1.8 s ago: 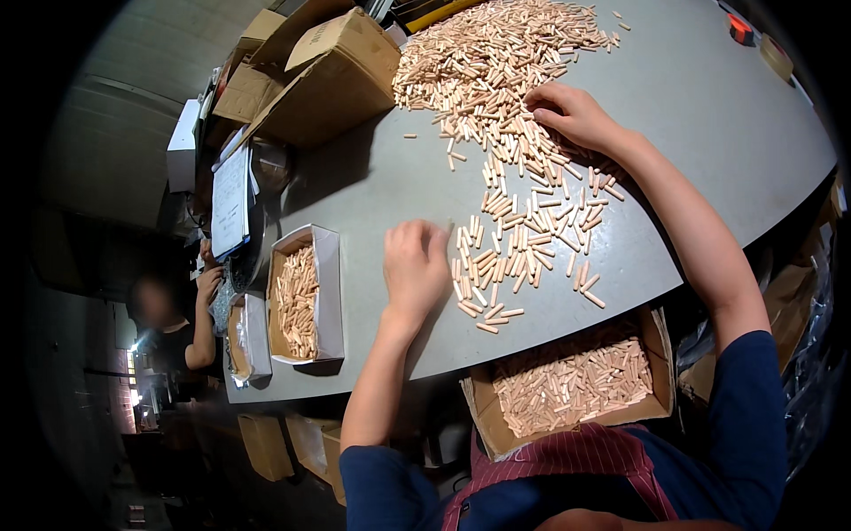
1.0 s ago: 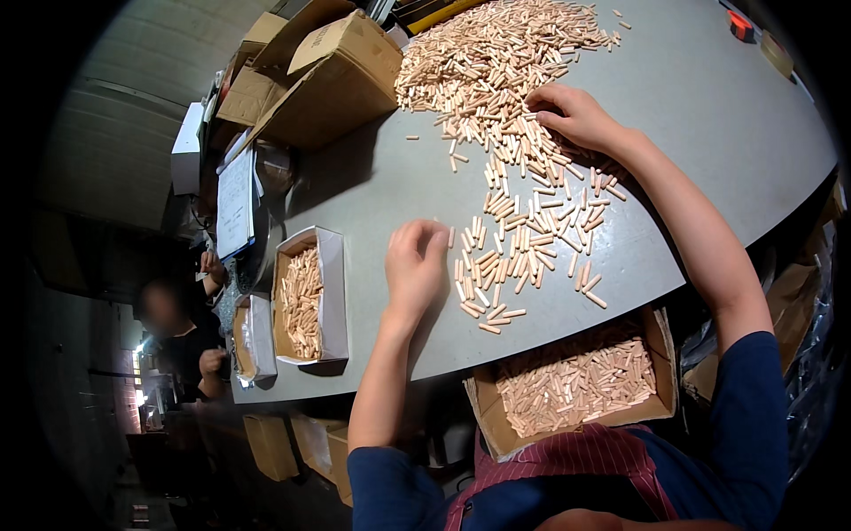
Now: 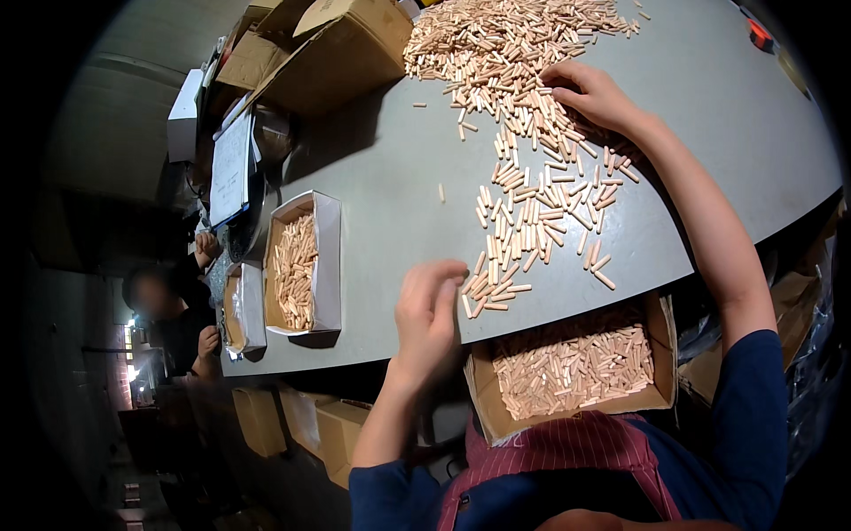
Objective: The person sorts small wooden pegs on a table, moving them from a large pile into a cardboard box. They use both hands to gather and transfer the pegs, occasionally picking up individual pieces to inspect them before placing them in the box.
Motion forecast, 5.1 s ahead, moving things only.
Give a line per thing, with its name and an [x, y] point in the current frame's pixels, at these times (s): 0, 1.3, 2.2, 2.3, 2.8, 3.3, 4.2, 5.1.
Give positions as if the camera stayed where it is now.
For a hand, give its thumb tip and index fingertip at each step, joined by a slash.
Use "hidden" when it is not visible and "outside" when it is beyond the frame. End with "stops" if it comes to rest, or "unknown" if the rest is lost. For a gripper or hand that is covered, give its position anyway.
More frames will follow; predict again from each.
bunch of wooden pegs: [519, 236] [526, 236] [533, 217] [533, 217] [542, 217] [556, 216] [548, 200] [531, 276]
left hand: [451, 284]/[457, 271] [534, 334]/[504, 252] [508, 295]/[491, 228] [475, 244]/[445, 193] [519, 279]/[516, 216] [445, 283]/[456, 250] [528, 223]/[531, 173] [452, 247]/[454, 211]

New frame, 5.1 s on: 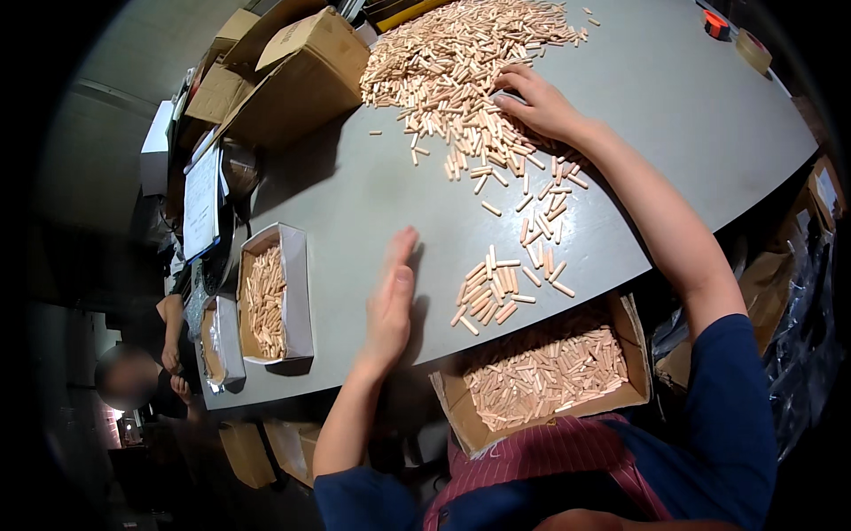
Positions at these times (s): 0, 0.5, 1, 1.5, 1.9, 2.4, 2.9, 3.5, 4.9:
bunch of wooden pegs: [489, 289] [489, 289] [497, 290] [523, 349] hidden hidden hidden hidden hidden
bunch of wooden pegs: hidden hidden hidden hidden hidden [511, 142] [486, 234] [465, 267] [499, 255]
left hand: [408, 269]/[410, 235] [439, 264]/[422, 224] [489, 264]/[494, 214] [513, 380]/[537, 331] [609, 295]/[605, 224] [580, 188]/[556, 136] [510, 297]/[519, 232] [451, 319]/[401, 256] [457, 358]/[415, 288]
right hand: [496, 101]/[497, 86] [498, 105]/[498, 91] [497, 105]/[496, 89] [496, 93]/[496, 87] [528, 60]/[527, 61] [528, 71]/[532, 67] [479, 152]/[468, 111] [447, 174]/[432, 136] [493, 93]/[496, 91]

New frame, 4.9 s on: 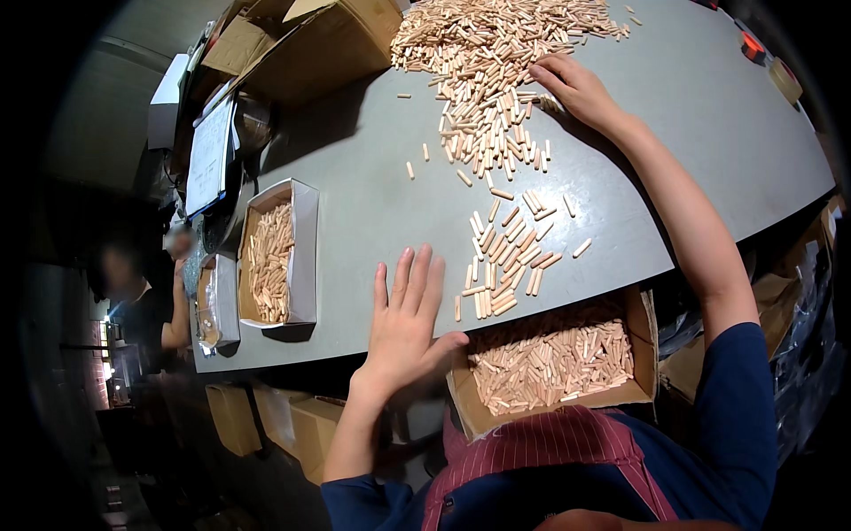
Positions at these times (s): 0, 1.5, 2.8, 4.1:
bunch of wooden pegs: [508, 255] [508, 255] [508, 255] [564, 280]
left hand: [471, 336]/[434, 259] [504, 360]/[520, 304] [468, 225]/[479, 233] [578, 298]/[604, 269]
right hand: [532, 72]/[534, 71] [533, 83]/[537, 78] [533, 90]/[530, 60] [527, 93]/[524, 77]

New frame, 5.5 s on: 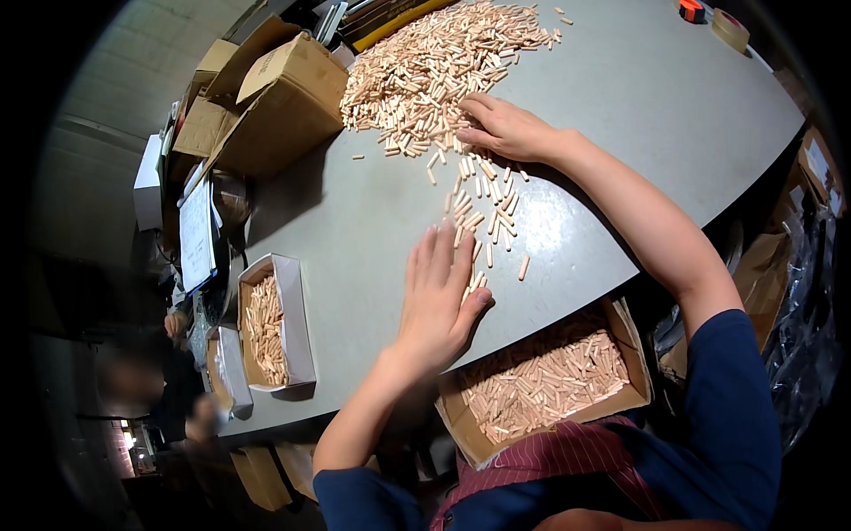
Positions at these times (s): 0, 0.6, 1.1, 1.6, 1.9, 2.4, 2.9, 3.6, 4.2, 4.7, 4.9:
bunch of wooden pegs: [464, 236] [460, 256] [470, 301] [470, 301] [473, 310] [474, 310] [502, 336] hidden hidden hidden hidden
bunch of wooden pegs: hidden hidden hidden hidden hidden hidden [478, 224] [478, 224] [470, 243] [480, 224] [490, 232]
left hand: [476, 292]/[465, 235] [495, 294]/[472, 227] [416, 264]/[390, 224] [441, 319]/[425, 273] [457, 344]/[441, 294] [492, 363]/[447, 298] [512, 400]/[516, 337] [551, 354]/[548, 279] [416, 267]/[381, 233] [458, 242]/[446, 188] [458, 232]/[458, 193]
right hand: [461, 134]/[462, 106] [457, 141]/[461, 105] [458, 139]/[459, 101] [462, 137]/[460, 104] [463, 139]/[463, 109] [466, 138]/[464, 101] [466, 138]/[469, 114] [462, 142]/[466, 114] [437, 218]/[427, 166] [466, 91]/[474, 107] [461, 110]/[467, 112]

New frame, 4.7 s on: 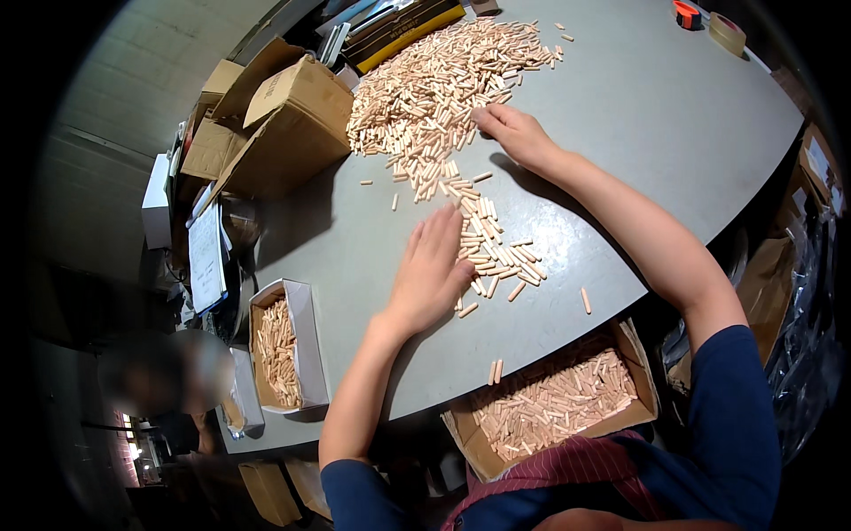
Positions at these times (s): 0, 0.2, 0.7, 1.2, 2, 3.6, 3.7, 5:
bunch of wooden pegs: [489, 252] [500, 263] [500, 263] [500, 263] [498, 280] [482, 339] [484, 337] [526, 289]
left hand: [468, 266]/[454, 213] [467, 257]/[467, 219] [482, 237]/[486, 231] [271, 326]/[265, 313] [487, 301]/[469, 242] [511, 391]/[480, 322] [514, 391]/[486, 322] [544, 302]/[527, 233]
right hand: [472, 114]/[480, 129] [468, 133]/[474, 134] [476, 149]/[474, 144] [483, 144]/[475, 134] [474, 140]/[476, 133] [479, 136]/[474, 113] [479, 136]/[475, 112] [473, 145]/[470, 114]

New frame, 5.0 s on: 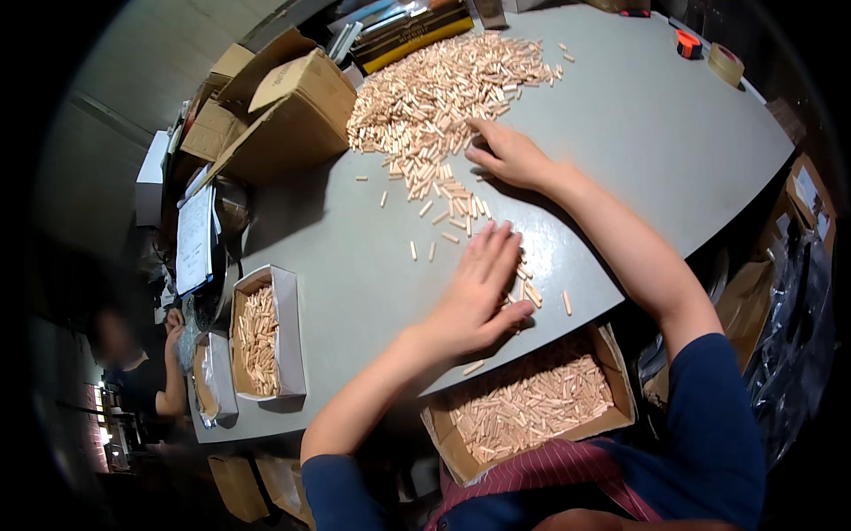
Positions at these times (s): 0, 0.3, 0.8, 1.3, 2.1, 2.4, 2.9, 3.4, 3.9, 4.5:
bunch of wooden pegs: [512, 281] [547, 290] hidden hidden hidden hidden hidden hidden hidden hidden
bunch of wooden pegs: hidden hidden [458, 202] [478, 194] [475, 228] [475, 228] [475, 228] [475, 228] [482, 234] [483, 273]
left hand: [526, 304]/[513, 238] [569, 324]/[588, 271] [479, 308]/[477, 267] [494, 248]/[472, 193] [411, 195]/[415, 181] [434, 196]/[436, 188] [336, 263]/[335, 260] [347, 302]/[331, 271] [473, 245]/[465, 201] [474, 312]/[470, 251]
right hand: [468, 153]/[468, 124] [467, 158]/[468, 135] [471, 159]/[470, 140] [473, 149]/[467, 128] [472, 132]/[464, 149] [467, 139]/[463, 152] [436, 189]/[428, 199] [472, 128]/[467, 137] [470, 127]/[467, 135] [464, 130]/[463, 139]

